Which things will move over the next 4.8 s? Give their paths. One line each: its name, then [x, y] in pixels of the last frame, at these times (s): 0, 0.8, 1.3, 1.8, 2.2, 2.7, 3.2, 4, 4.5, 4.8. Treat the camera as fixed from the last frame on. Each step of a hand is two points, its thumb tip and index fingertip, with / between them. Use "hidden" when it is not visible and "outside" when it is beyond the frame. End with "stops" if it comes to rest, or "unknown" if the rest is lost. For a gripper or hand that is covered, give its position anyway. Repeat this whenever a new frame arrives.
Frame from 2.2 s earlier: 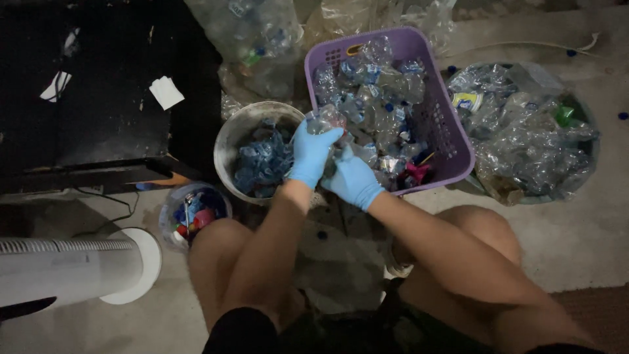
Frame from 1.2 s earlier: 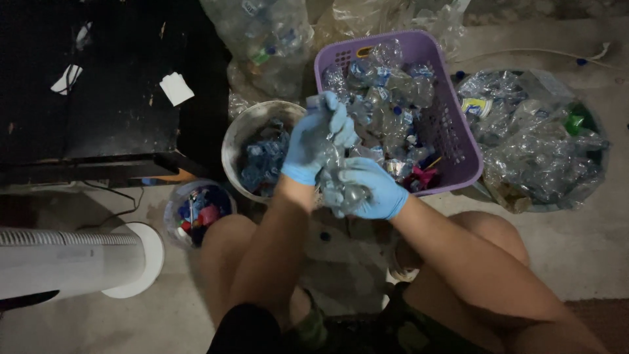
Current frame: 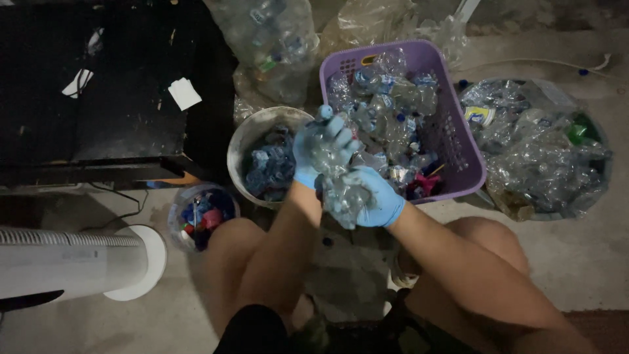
crumpled clear plastic bottle: [336, 169] [336, 171] [335, 158] [339, 135] [371, 109] [516, 122] [596, 160] [593, 167] hidden hidden
left hand: [304, 120]/[326, 107] [332, 147]/[333, 153] [336, 131]/[333, 132] [345, 117]/[337, 115] [321, 117]/[310, 112] [331, 145]/[309, 143] [333, 147]/[316, 148] [333, 148]/[320, 151] [340, 151]/[325, 157] [344, 153]/[324, 156]
right hand: [345, 171]/[339, 191] [341, 187]/[343, 184] [337, 176]/[346, 171] [334, 162]/[348, 151] [373, 138]/[383, 139] [497, 122]/[496, 128] [576, 157]/[578, 164] [599, 170]/[592, 164] [587, 153]/[591, 148] [464, 109]/[476, 105]

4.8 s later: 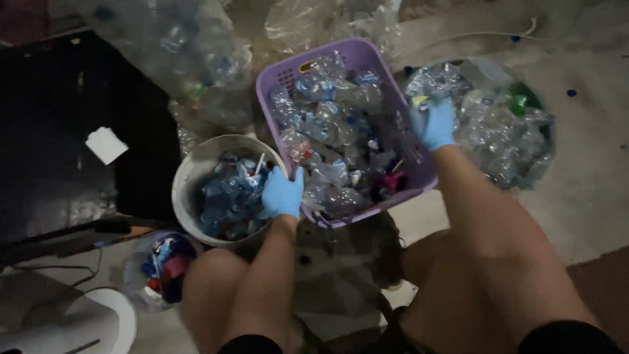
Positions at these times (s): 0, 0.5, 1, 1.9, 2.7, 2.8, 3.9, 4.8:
clear Aqua water bottle: hidden hidden [328, 118] [329, 131] [319, 153] [319, 151] [270, 164] [241, 163]
dark-handled scissors: [318, 217] [318, 217] [318, 217] [318, 217] [318, 217] [318, 217] [322, 202] [332, 181]
blue and white Aqua label: hidden hidden hidden hidden [313, 169] [314, 167] [262, 148] [229, 145]
left hand: [301, 170]/[283, 176] [305, 164]/[291, 173] [294, 162]/[284, 160] [318, 169]/[284, 129] [339, 186]/[310, 154] [338, 187]/[324, 165] [288, 168]/[273, 158] [244, 142]/[233, 136]
right hand: [408, 105]/[419, 98] [314, 115]/[329, 114] [329, 103]/[349, 108] [332, 106]/[343, 112] [316, 135]/[330, 130] [316, 131]/[325, 125] [330, 214]/[334, 207] [337, 199]/[338, 184]

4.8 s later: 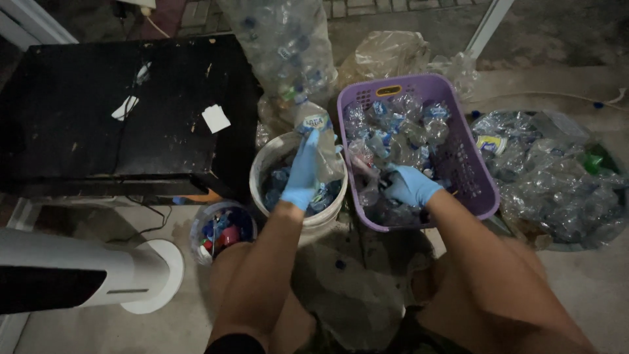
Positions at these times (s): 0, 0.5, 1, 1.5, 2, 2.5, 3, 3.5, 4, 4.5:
clear Aqua water bottle: [318, 140] [317, 133] [329, 134] [333, 135] [320, 135] [302, 127] [303, 128] [352, 159] [357, 164] [361, 166]
dark-handled scissors: [383, 181] [358, 184] [357, 171] [360, 166] [363, 171] [373, 201] [364, 208] [372, 215] stops
blue and white Aqua label: [313, 123] [313, 118] [327, 121] [330, 123] [316, 117] [296, 115] [298, 115] [351, 142] [352, 152] [345, 147]
left hand: [329, 120]/[316, 120] [315, 133]/[309, 121] [336, 133]/[326, 123] [345, 136]/[328, 125] [326, 127]/[318, 117] [306, 121]/[293, 113] [309, 136]/[306, 119] [365, 154]/[360, 146] [355, 156]/[350, 148] [342, 147]/[340, 145]
right hand: [384, 199]/[387, 188] [347, 184]/[345, 193] [345, 176]/[347, 194] [349, 172]/[350, 178] [349, 173]/[353, 170] [378, 207]/[387, 207] [369, 209]/[377, 213] [357, 149]/[363, 134] [360, 156]/[368, 161] [370, 153]/[375, 155]

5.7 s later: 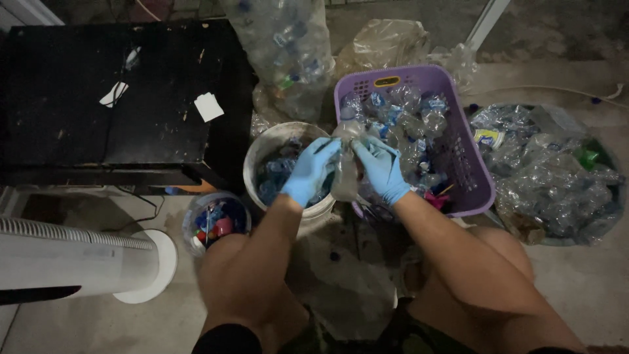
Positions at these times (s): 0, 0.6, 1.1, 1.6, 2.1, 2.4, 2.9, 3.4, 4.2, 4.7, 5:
clear Aqua water bottle: [347, 157] [344, 156] [354, 154] [357, 159] [354, 186] [350, 178] [345, 168] [348, 163] [343, 170] [348, 163] [346, 168]
blue and white Aqua label: [334, 149] [324, 148] [311, 142] [299, 150] hidden hidden hidden hidden hidden hidden hidden
left hand: [329, 142]/[329, 135] [332, 144]/[324, 144] [318, 146]/[315, 138] [322, 160]/[299, 150] [346, 149]/[364, 133] [346, 134]/[355, 123] [341, 143]/[331, 137] [329, 125]/[341, 120] [350, 146]/[334, 148] [342, 125]/[342, 123] [348, 142]/[345, 143]
right hand: [347, 142]/[353, 144] [334, 153]/[344, 146] [345, 161]/[344, 146] [351, 166]/[353, 163] [350, 195]/[337, 190] [353, 195]/[339, 197] [344, 185]/[356, 159] [356, 171]/[356, 181] [350, 186]/[352, 183] [348, 171]/[354, 175] [340, 188]/[345, 183]

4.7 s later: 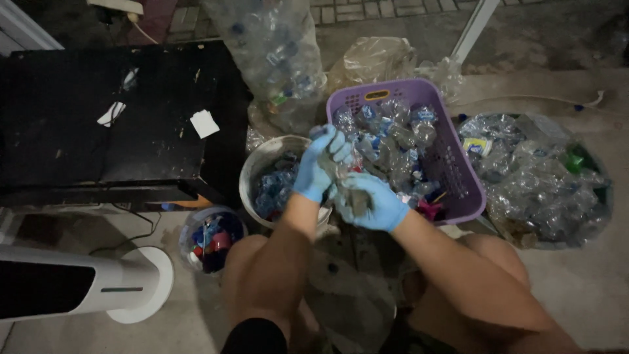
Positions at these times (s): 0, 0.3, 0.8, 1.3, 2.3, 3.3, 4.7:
clear Aqua water bottle: [340, 175] [339, 180] [343, 178] [427, 124] [584, 178] hidden hidden
left hand: [333, 139]/[333, 137] [341, 155]/[338, 156] [345, 155]/[341, 154] [341, 160]/[331, 159] [338, 180]/[323, 177] [346, 180]/[331, 176] [356, 170]/[335, 164]
right hand: [340, 183]/[346, 187] [334, 200]/[338, 195] [341, 195]/[347, 193] [422, 152]/[430, 151] [553, 176]/[566, 185] [463, 151]/[473, 152] [424, 148]/[425, 142]

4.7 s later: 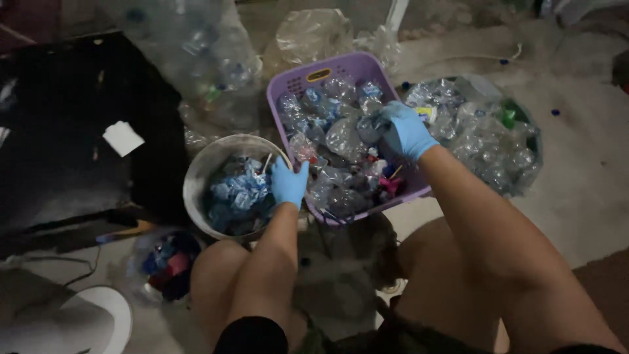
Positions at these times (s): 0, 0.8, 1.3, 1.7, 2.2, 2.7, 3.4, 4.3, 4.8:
clear water bottle with blue label: [352, 136] [301, 164] [284, 160] [283, 158] [273, 157] [266, 155] [262, 149] [263, 155] [271, 155]
dark-handled scissors: [329, 216] [329, 216] [329, 216] [329, 216] [329, 216] [329, 216] [335, 181] [308, 180] [310, 173]
left hand: [309, 162]/[286, 159] [313, 189]/[297, 162] [306, 165]/[298, 160] [282, 147]/[285, 146] [281, 143]/[277, 138] [250, 135]/[265, 130] [247, 132]/[265, 124] [266, 139]/[270, 131] [282, 146]/[281, 136]
right hand: [373, 129]/[373, 123] [291, 157]/[303, 159] [312, 159]/[325, 150] [303, 192]/[311, 170] [264, 204]/[281, 171] [286, 225]/[297, 198] [339, 199]/[334, 190] [308, 178]/[307, 183] [308, 179]/[308, 173]

